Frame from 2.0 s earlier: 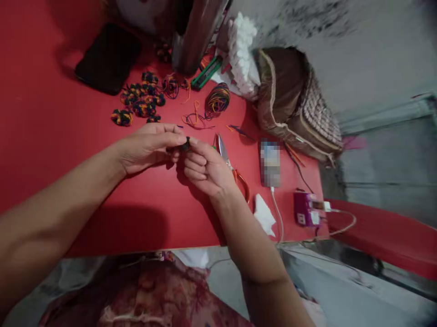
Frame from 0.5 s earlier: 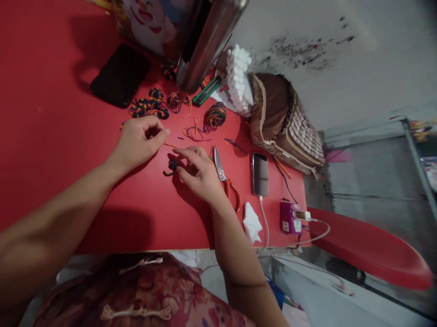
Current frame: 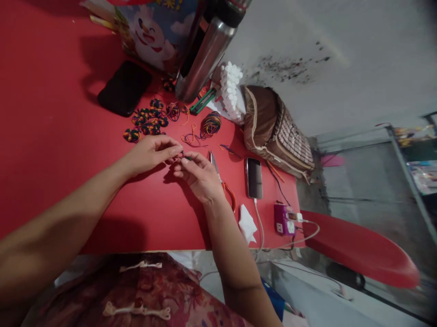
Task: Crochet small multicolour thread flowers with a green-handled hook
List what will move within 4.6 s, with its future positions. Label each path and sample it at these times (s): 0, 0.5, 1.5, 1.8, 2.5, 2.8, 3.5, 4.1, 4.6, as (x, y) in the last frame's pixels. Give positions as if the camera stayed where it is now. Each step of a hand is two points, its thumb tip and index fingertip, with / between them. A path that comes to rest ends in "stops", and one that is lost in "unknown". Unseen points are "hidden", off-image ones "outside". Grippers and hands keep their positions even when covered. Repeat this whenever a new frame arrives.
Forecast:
multicolour crochet flower with loop: (178, 158) (182, 154) (176, 156) (177, 156) (181, 159) (179, 161) (181, 154) (191, 140) (179, 157)
left hand: (188, 151)/(181, 154) (191, 159)/(183, 153) (183, 162)/(179, 153) (185, 163)/(185, 155) (183, 165)/(184, 159) (182, 168)/(187, 157) (183, 166)/(176, 156) (180, 161)/(183, 151) (184, 148)/(189, 148)
right hand: (180, 159)/(184, 156) (185, 147)/(185, 158) (187, 156)/(186, 151) (192, 151)/(194, 160) (203, 147)/(204, 153) (188, 155)/(185, 143) (195, 157)/(194, 141) (198, 155)/(203, 140) (197, 156)/(194, 151)

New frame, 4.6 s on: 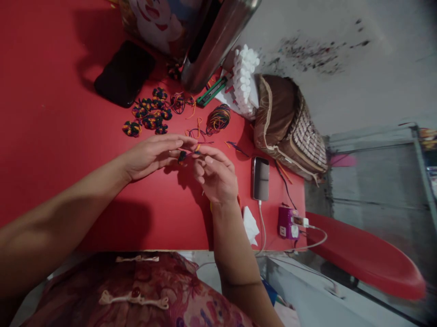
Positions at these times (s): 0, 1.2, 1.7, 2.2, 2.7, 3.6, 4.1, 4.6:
multicolour crochet flower with loop: (182, 155) (184, 148) (189, 151) (188, 122) (173, 133) stops
multicolour crochet flower with loose ends: (161, 129) (161, 129) (161, 129) (161, 129) (161, 129) (196, 135) (194, 136) (176, 145)
left hand: (187, 146)/(194, 145) (170, 111)/(192, 137) (173, 111)/(186, 127) (118, 88)/(123, 84) (94, 88)/(91, 72) (175, 121)/(178, 123) (173, 135)/(167, 133) (160, 116)/(154, 115)
right hand: (202, 155)/(199, 149) (178, 156)/(191, 144) (183, 155)/(189, 148) (176, 122)/(183, 120) (161, 133)/(163, 121) (198, 133)/(191, 136) (193, 136)/(194, 134) (176, 146)/(182, 147)

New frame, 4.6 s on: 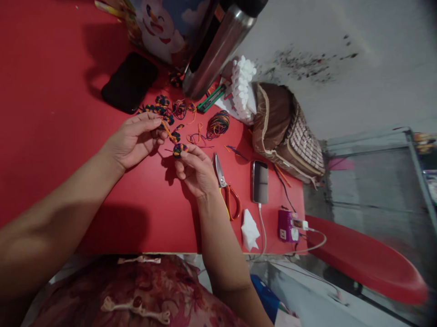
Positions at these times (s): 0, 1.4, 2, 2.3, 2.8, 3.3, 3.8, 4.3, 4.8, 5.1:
multicolour crochet flower with loop: (175, 137) (175, 137) (181, 139) (174, 148) (182, 151) (185, 150) (182, 155) (182, 156) (182, 157) (178, 155)
multicolour crochet flower with loose ends: (179, 150) (170, 142) (153, 117) (161, 122) (171, 140) hidden hidden hidden hidden hidden
left hand: (164, 122)/(158, 121) (174, 144)/(169, 136) (156, 118)/(153, 103) (161, 125)/(160, 112) (172, 140)/(173, 133) (184, 152)/(181, 149) (182, 156)/(174, 148) (181, 160)/(180, 147) (180, 162)/(184, 148) (177, 161)/(183, 147)
right hand: (179, 150)/(184, 151) (177, 147)/(179, 148) (173, 141)/(176, 136) (173, 151)/(177, 143) (181, 154)/(185, 145) (180, 154)/(190, 142) (187, 155)/(189, 145) (183, 156)/(188, 146) (185, 155)/(191, 141) (187, 152)/(188, 149)

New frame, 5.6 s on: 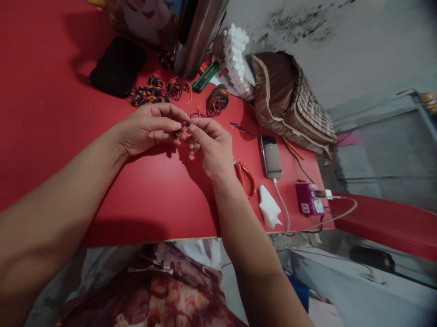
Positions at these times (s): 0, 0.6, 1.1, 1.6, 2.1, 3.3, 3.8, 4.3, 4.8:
multicolour crochet flower with loop: (181, 130) (186, 136) (176, 141) (179, 140) (175, 142) (168, 149) (177, 147) (172, 131) (171, 130)
left hand: (181, 131)/(184, 121) (192, 141)/(186, 130) (186, 153)/(184, 136) (184, 152)/(175, 140) (190, 132)/(178, 134) (184, 142)/(179, 132) (184, 127)/(176, 132) (170, 121)/(170, 108) (172, 133)/(171, 103)
right hand: (185, 123)/(188, 123) (196, 93)/(204, 97) (189, 114)/(193, 110) (201, 111)/(199, 109) (179, 123)/(184, 117) (180, 130)/(185, 119) (178, 116)/(184, 118) (162, 135)/(175, 128) (168, 135)/(175, 123)

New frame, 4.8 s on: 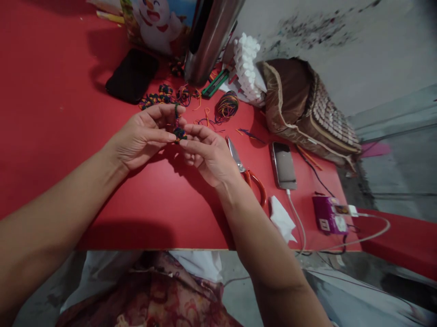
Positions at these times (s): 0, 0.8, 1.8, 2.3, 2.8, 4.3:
multicolour crochet flower with loop: (179, 134) (177, 137) (169, 154) (171, 156) (157, 150) hidden
green-handled crochet hook: hidden hidden (222, 157) (222, 157) (222, 157) (234, 160)
left hand: (179, 138)/(179, 108) (184, 144)/(184, 118) (169, 128)/(164, 128) (154, 102)/(152, 107) (126, 85)/(126, 84) (154, 126)/(155, 128)
right hand: (175, 140)/(183, 128) (178, 136)/(186, 132) (173, 155)/(176, 155) (167, 161)/(165, 149) (176, 158)/(163, 162) (229, 162)/(232, 158)

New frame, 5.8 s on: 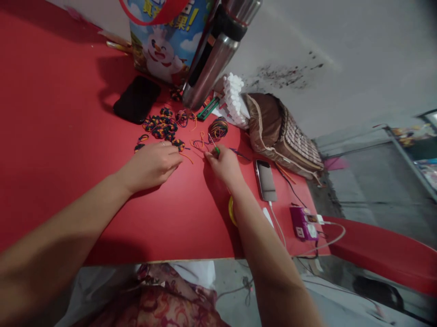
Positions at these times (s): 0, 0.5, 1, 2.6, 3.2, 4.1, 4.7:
green-handled crochet hook: (216, 150) (200, 156) (248, 228) (215, 168) (188, 248) (230, 130) (258, 143)
ball of multicolour thread: (218, 129) (218, 129) (218, 129) (218, 129) (218, 129) (217, 134) (239, 142)
left hand: (179, 161)/(174, 169) (162, 134)/(176, 128) (162, 139)/(179, 139) unknown
right hand: (204, 154)/(205, 156) (189, 163)/(193, 160) (237, 242)/(239, 245) (205, 173)/(193, 161) (151, 276)/(165, 270) (209, 137)/(216, 126) (242, 140)/(234, 137)

